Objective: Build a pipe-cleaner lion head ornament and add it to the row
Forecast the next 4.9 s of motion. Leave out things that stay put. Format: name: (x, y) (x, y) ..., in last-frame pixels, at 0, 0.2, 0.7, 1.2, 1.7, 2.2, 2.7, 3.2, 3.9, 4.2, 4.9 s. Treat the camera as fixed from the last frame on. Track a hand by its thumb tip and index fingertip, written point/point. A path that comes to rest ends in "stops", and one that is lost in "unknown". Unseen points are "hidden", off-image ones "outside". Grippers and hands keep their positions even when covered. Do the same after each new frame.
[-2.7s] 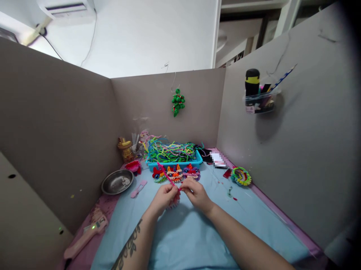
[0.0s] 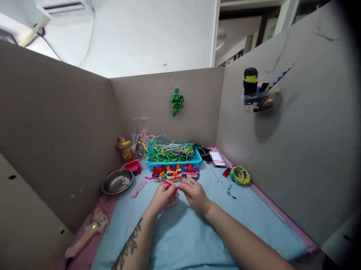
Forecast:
left hand: (177, 185)/(175, 194) (177, 184)/(175, 194) (178, 190)/(176, 196) (178, 193)/(174, 197) (178, 192)/(174, 195) (177, 188)/(175, 193) (176, 186)/(174, 189) (177, 187)/(178, 188) (178, 189)/(176, 198) stops

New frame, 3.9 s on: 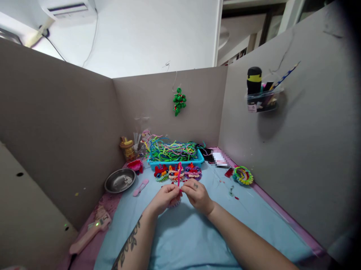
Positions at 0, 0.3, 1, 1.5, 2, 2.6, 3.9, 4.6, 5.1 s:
left hand: (180, 188)/(178, 197) (179, 187)/(176, 192) (182, 187)/(183, 191) (181, 187)/(180, 193) (177, 183)/(176, 187) (179, 187)/(181, 188) (181, 188)/(181, 184) (181, 190)/(182, 193) (181, 189)/(182, 191)
right hand: (187, 190)/(179, 191) (185, 189)/(178, 189) (184, 185)/(182, 188) (184, 190)/(180, 191) (181, 188)/(180, 184) (182, 183)/(183, 187) (183, 182)/(186, 186) stops

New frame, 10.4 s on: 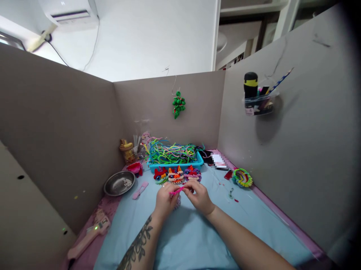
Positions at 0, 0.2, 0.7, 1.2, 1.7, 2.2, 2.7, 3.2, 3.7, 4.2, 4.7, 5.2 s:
left hand: (179, 192)/(181, 192) (179, 191)/(181, 190) (179, 191)/(180, 189) (179, 190)/(179, 192) (179, 191)/(178, 195) (180, 189)/(177, 196) (178, 189)/(177, 194) (177, 190)/(178, 193) (177, 189)/(174, 196) (180, 192)/(175, 198) (179, 189)/(175, 195) (178, 189)/(180, 188)

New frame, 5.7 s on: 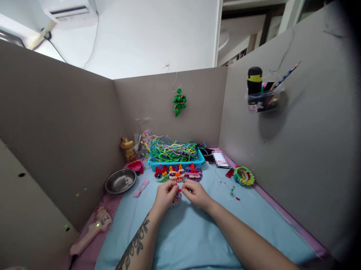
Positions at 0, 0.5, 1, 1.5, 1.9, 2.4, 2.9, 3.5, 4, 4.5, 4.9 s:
left hand: (178, 186)/(178, 190) (179, 187)/(177, 194) (179, 186)/(179, 188) (177, 187)/(179, 188) (179, 187)/(178, 194) (181, 188)/(179, 198) (180, 187)/(175, 194) (185, 190)/(183, 195) (180, 187)/(182, 184) (178, 186)/(180, 187) (178, 188)/(179, 190)
right hand: (182, 189)/(184, 194) (184, 192)/(179, 194) (183, 189)/(180, 188) (180, 187)/(182, 191) (182, 189)/(181, 193) (185, 189)/(181, 191) (183, 190)/(179, 186) (184, 184)/(183, 186) stops

